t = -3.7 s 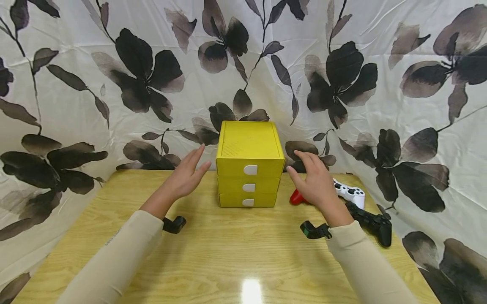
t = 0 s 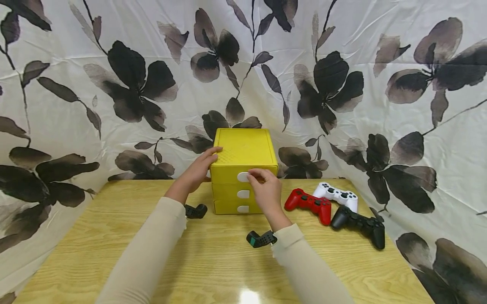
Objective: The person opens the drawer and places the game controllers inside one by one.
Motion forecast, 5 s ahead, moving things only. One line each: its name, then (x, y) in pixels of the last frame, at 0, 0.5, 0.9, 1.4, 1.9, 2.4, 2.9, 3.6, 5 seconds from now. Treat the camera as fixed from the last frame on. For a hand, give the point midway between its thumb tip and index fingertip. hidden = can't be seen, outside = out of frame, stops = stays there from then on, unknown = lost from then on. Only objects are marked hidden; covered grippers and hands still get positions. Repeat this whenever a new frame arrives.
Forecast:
yellow drawer with white tab: (243, 176) (244, 179) (244, 182) (244, 184) (246, 188) (245, 191) stops
right hand: (240, 173) (241, 176) (241, 180) (242, 185) (242, 191) (244, 197) (244, 200) (258, 204) (289, 197)

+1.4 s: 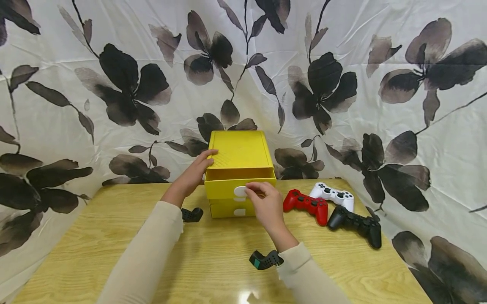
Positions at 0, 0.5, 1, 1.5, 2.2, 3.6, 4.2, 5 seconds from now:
right hand: (238, 187) (239, 193) (240, 200) (240, 203) (254, 207) (286, 198) stops

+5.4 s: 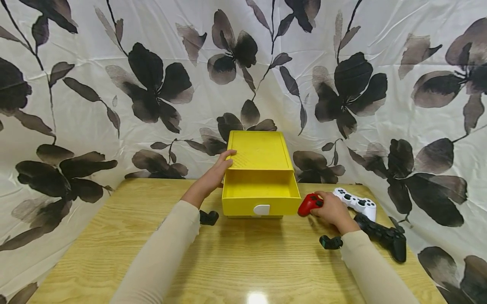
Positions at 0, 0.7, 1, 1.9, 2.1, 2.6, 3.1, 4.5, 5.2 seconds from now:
red game controller: (319, 207) (319, 206) (319, 206) (319, 208) (319, 207) (320, 203) (322, 194) (325, 173) (320, 166)
right hand: (305, 200) (307, 203) (308, 205) (306, 205) (306, 204) (304, 199) (306, 188) (310, 167) (305, 162)

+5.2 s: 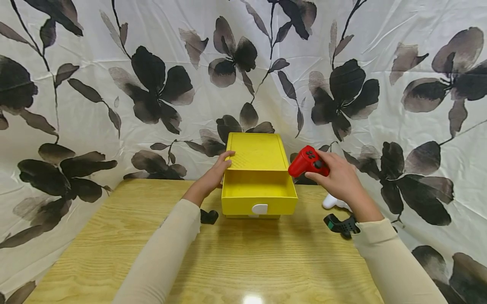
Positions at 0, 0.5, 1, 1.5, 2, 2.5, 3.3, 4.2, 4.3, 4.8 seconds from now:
red game controller: (316, 165) (307, 162) (296, 162) (283, 162) (274, 162) (265, 162) (261, 171) (257, 179) (257, 179) (255, 185)
right hand: (302, 163) (293, 160) (282, 161) (269, 161) (260, 161) (251, 161) (245, 171) (242, 178) (242, 179) (241, 186)

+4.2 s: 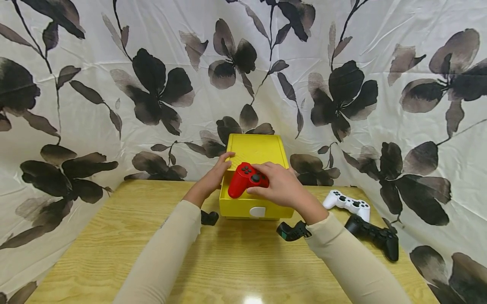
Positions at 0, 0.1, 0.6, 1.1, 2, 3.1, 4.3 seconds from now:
red game controller: (257, 179) (257, 179) (252, 187) (250, 191) (255, 193) (260, 188) (260, 188)
right hand: (242, 179) (242, 179) (241, 186) (239, 192) (242, 191) (260, 187) (260, 212)

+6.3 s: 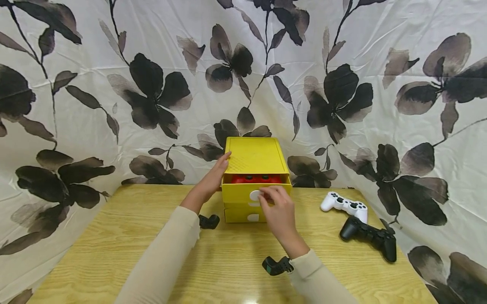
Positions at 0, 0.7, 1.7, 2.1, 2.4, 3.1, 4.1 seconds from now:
right hand: (252, 192) (251, 185) (252, 181) (255, 188) (253, 195) (250, 198) (251, 201)

